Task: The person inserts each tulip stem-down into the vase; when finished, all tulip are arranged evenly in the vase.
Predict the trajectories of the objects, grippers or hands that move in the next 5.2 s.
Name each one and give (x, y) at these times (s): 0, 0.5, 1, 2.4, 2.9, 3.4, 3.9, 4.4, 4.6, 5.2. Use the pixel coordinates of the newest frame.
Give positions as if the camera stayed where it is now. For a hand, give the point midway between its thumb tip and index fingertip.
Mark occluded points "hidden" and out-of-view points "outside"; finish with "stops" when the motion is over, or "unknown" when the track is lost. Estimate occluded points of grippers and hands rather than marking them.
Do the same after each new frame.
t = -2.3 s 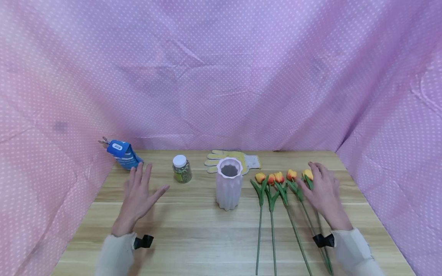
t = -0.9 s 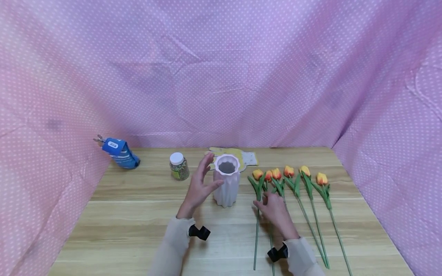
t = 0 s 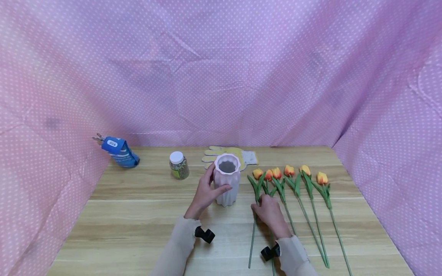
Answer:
yellow-orange artificial tulip: (257, 199) (255, 200) (256, 197) (283, 183) (292, 179) (302, 175) (310, 170) (317, 162) (318, 158) (313, 146)
right hand: (254, 207) (253, 205) (253, 204) (277, 186) (289, 181) (299, 176) (306, 171) (312, 163) (313, 159) (309, 147)

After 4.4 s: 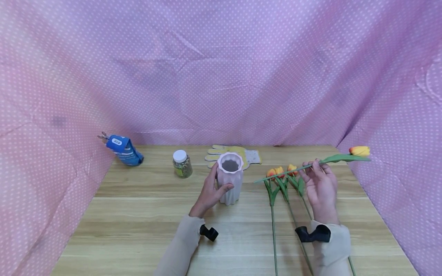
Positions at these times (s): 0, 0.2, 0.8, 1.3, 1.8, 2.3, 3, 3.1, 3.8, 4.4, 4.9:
yellow-orange artificial tulip: (320, 162) (322, 158) (317, 146) (304, 139) (290, 136) (282, 136) (268, 130) (267, 130) (249, 130) (235, 134) (226, 143)
right hand: (316, 163) (317, 159) (313, 146) (298, 138) (284, 135) (275, 136) (259, 135) (257, 134) (242, 134) (228, 139) (220, 148)

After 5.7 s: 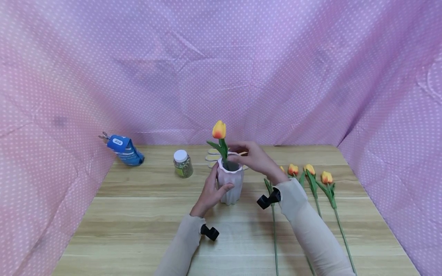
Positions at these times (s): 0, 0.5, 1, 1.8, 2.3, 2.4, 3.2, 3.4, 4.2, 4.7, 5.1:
right hand: (225, 153) (248, 145) (270, 157) (275, 186) (272, 199) (272, 200) (270, 213) (270, 213) (273, 212) stops

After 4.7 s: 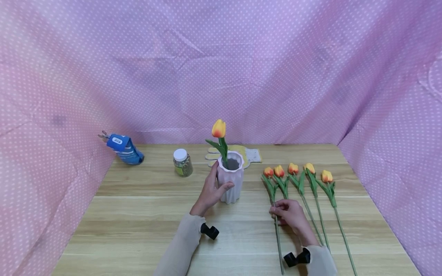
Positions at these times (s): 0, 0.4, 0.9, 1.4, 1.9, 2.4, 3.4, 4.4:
yellow-orange artificial tulip: (273, 202) (274, 201) (274, 198) (279, 194) (284, 188) (289, 182) (304, 162) (307, 137)
right hand: (271, 210) (271, 209) (270, 206) (275, 201) (281, 195) (286, 188) (299, 168) (301, 142)

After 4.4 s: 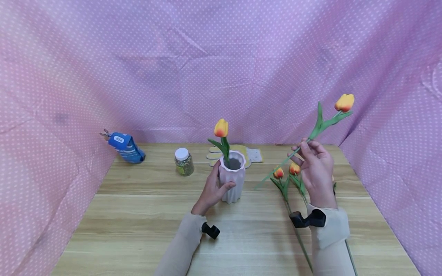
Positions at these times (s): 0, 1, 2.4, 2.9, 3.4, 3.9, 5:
yellow-orange artificial tulip: (310, 138) (307, 128) (275, 129) (265, 127) (251, 131) (239, 148) (236, 153)
right hand: (304, 143) (298, 130) (266, 131) (255, 132) (242, 140) (234, 149) (252, 133)

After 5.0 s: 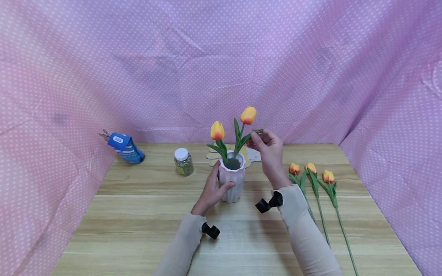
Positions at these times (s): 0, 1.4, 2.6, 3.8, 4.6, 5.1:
yellow-orange artificial tulip: (281, 177) (281, 177) (281, 177) (286, 200) (284, 199) (284, 197)
right hand: (251, 132) (282, 153) (290, 195) (286, 208) (284, 207) (282, 203)

